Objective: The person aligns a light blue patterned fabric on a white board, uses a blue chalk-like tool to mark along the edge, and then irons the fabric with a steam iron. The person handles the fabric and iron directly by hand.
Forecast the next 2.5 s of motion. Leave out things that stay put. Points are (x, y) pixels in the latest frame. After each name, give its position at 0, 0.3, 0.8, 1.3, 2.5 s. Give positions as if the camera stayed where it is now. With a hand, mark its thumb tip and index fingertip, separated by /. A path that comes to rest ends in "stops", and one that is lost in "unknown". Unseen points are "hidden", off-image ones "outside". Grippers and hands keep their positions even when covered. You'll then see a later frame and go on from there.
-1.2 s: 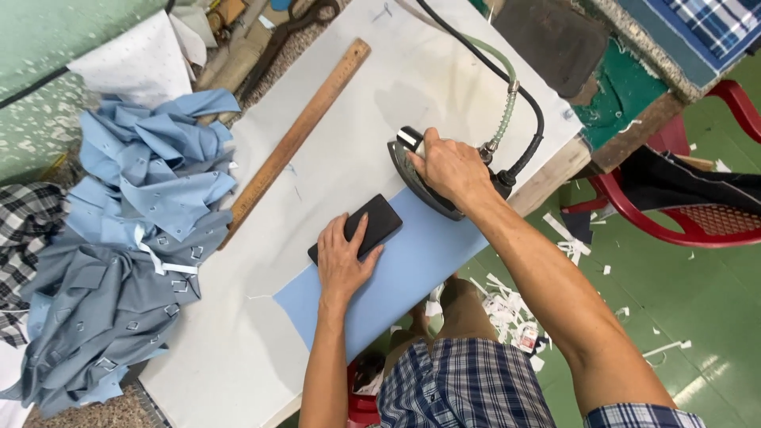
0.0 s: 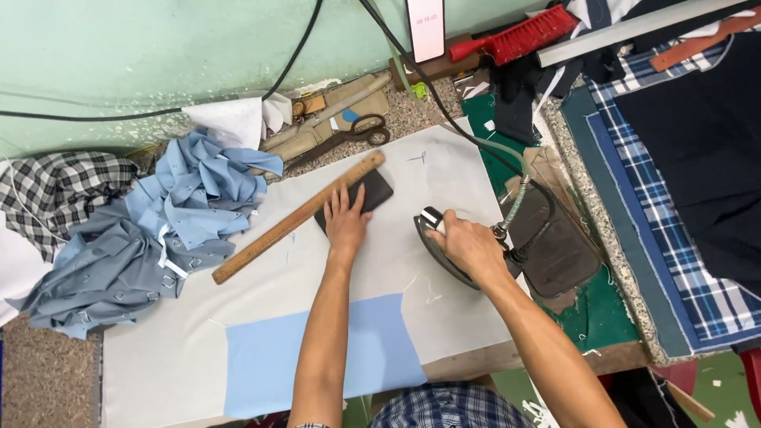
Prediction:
steam iron: (461, 250) (448, 238) stops
flat light blue fabric piece: (326, 353) (326, 353) (326, 353) (325, 356) (302, 379)
left hand: (370, 214)/(363, 188) (374, 259)/(387, 261) (282, 320)/(294, 319) (258, 332)/(253, 331) (239, 336)/(230, 326)
right hand: (431, 233)/(450, 233) (412, 225)/(432, 216) (376, 344)/(359, 348) (368, 310)/(361, 294) (423, 216)/(444, 211)

